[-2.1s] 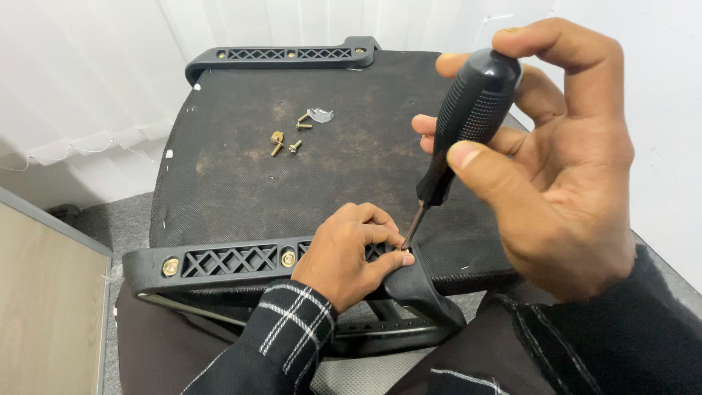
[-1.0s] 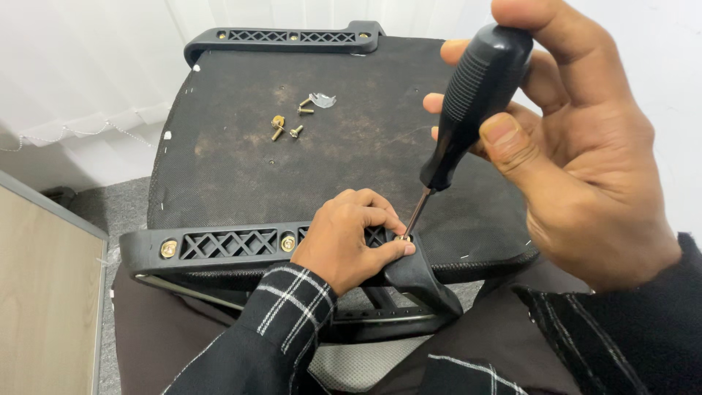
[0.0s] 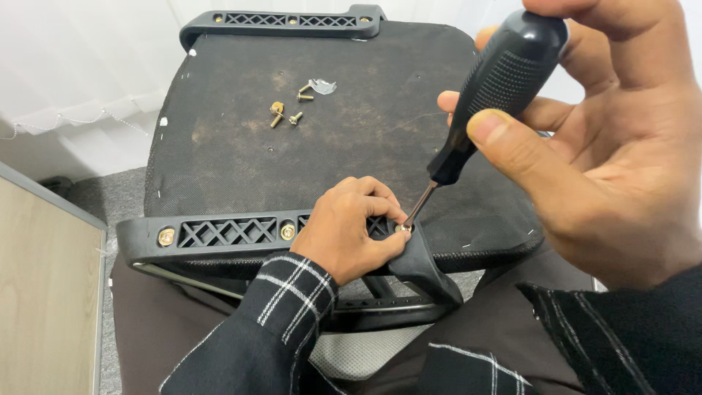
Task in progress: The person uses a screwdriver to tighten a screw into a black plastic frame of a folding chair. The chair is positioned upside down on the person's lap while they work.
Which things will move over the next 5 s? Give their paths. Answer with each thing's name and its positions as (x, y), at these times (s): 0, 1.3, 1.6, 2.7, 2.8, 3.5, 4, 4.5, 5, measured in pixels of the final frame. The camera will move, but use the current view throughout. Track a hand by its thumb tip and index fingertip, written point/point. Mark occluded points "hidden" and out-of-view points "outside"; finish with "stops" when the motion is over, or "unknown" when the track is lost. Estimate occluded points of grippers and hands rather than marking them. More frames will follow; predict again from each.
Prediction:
black-handled screwdriver: (483, 105) (475, 102) (475, 100) (456, 99) (454, 100) (463, 98) (464, 99) (470, 98) (481, 99)
left hand: (405, 235)/(398, 229) (400, 234)/(399, 209) (403, 235)/(399, 210) (412, 237)/(400, 225) (413, 235)/(401, 225) (409, 236)/(403, 221) (405, 236)/(398, 223) (405, 236)/(399, 206) (405, 236)/(396, 207)
right hand: (490, 119)/(530, 30) (485, 121)/(524, 28) (487, 106)/(522, 18) (466, 126)/(502, 21) (467, 128)/(501, 24) (453, 125)/(502, 9) (470, 129)/(509, 15) (475, 119)/(511, 10) (494, 122)/(533, 10)

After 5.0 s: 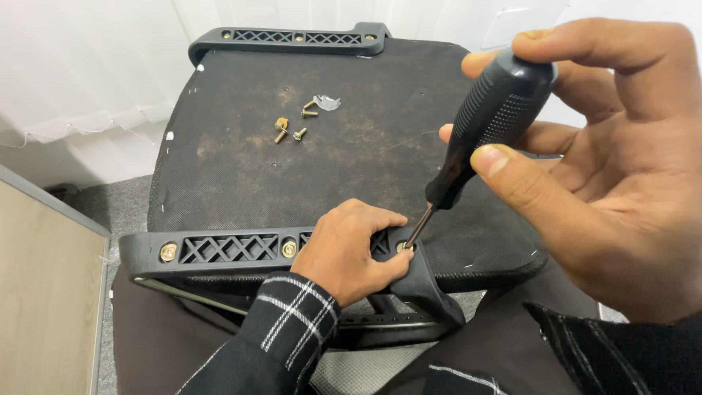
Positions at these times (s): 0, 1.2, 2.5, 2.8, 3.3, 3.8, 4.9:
black-handled screwdriver: (483, 131) (511, 127) (491, 136) (492, 134) (492, 134) (479, 135) (477, 127)
left hand: (407, 255)/(397, 225) (405, 255)/(394, 243) (405, 252)/(397, 233) stops
right hand: (496, 152)/(534, 49) (530, 143)/(536, 63) (530, 140)/(475, 115) (534, 145)/(491, 83) (533, 142)/(507, 69) (514, 158)/(495, 73) (455, 140)/(505, 60)

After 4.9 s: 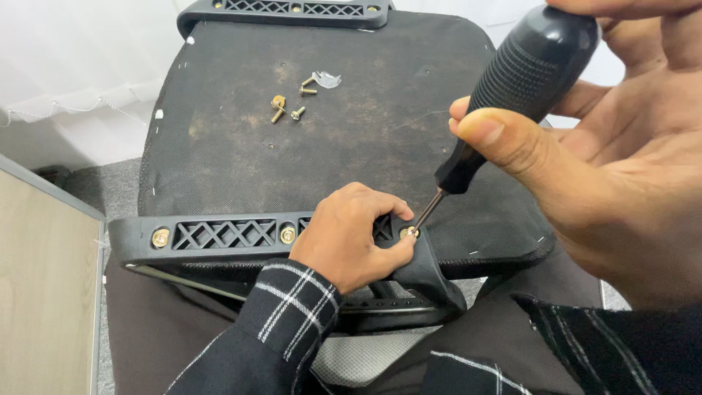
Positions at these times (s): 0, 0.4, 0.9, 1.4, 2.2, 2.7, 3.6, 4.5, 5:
black-handled screwdriver: (501, 106) (480, 112) (483, 108) (479, 107) (494, 108) (489, 104) (499, 112) (487, 113) (493, 106)
left hand: (409, 241)/(403, 223) (415, 239)/(408, 227) (413, 231)/(406, 230) (416, 242)/(410, 220) (420, 245)/(411, 215) (418, 245)/(415, 222) (414, 242)/(409, 232) (413, 241)/(409, 235) (423, 246)/(412, 223)
right hand: (475, 121)/(541, 27) (464, 127)/(525, 32) (465, 124)/(533, 27) (492, 128)/(532, 14) (518, 124)/(548, 21) (512, 119)/(542, 14) (518, 136)/(576, 14) (502, 138)/(541, 15) (481, 128)/outside

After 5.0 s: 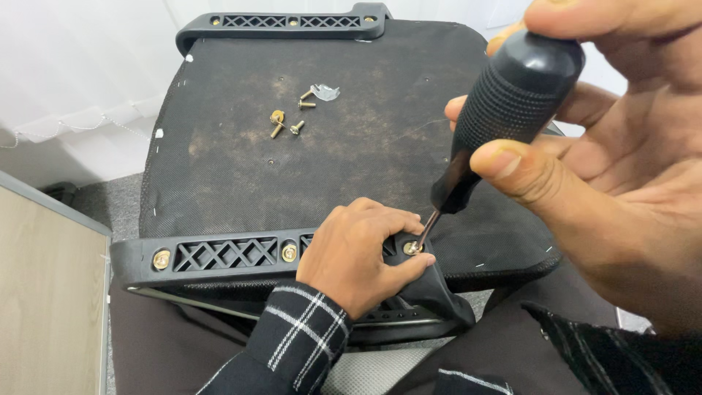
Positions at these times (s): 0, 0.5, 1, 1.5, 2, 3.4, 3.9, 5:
black-handled screwdriver: (491, 129) (490, 126) (483, 129) (503, 124) (497, 121) (488, 126) (481, 133) (475, 123)
left hand: (426, 261)/(414, 237) (434, 254)/(414, 220) (424, 253)/(407, 244) (428, 256)/(411, 237) (424, 253)/(412, 222) stops
right hand: (480, 150)/(528, 20) (500, 153)/(533, 27) (490, 164)/(526, 41) (503, 150)/(530, 29) (510, 143)/(517, 35) (481, 157)/(507, 35) (489, 153)/(491, 38) (489, 140)/(523, 43)

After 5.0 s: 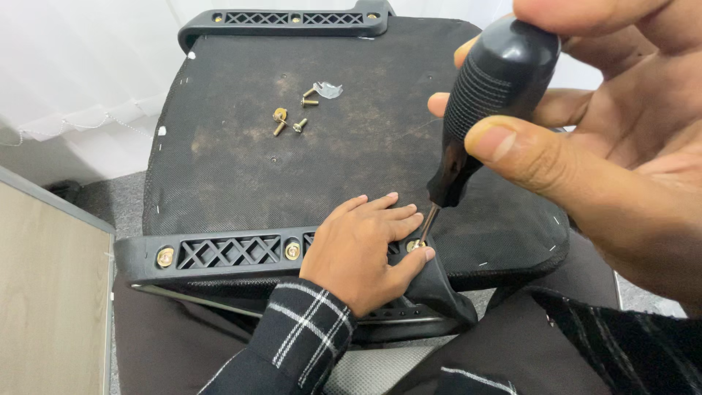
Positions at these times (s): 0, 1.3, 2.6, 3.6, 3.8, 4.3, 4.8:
black-handled screwdriver: (480, 118) (531, 113) (520, 118) (495, 116) (496, 114) (488, 118) (495, 118)
left hand: (428, 253)/(416, 219) (428, 253)/(413, 239) (427, 253)/(407, 243) (432, 255)/(416, 232) (434, 252)/(418, 227) (428, 254)/(414, 238) (433, 254)/(413, 237)
right hand: (494, 136)/(530, 36) (580, 119)/(547, 38) (570, 131)/(538, 65) (507, 132)/(538, 16) (508, 136)/(546, 28) (512, 139)/(542, 33) (510, 149)/(538, 36)

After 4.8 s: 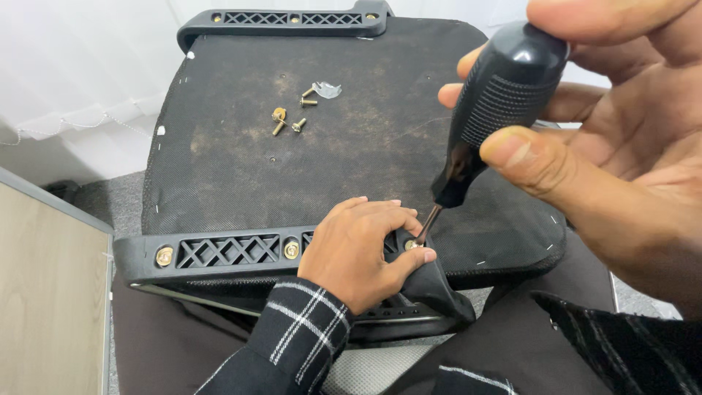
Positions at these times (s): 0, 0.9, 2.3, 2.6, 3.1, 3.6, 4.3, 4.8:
black-handled screwdriver: (488, 120) (489, 130) (477, 127) (492, 127) (477, 124) (487, 120) (504, 120) (497, 118)
right hand: (503, 150)/(528, 40) (510, 137)/(525, 35) (488, 135)/(503, 31) (499, 142)/(534, 29) (494, 151)/(484, 46) (510, 148)/(530, 45) (502, 140)/(540, 22) (517, 134)/(542, 30)

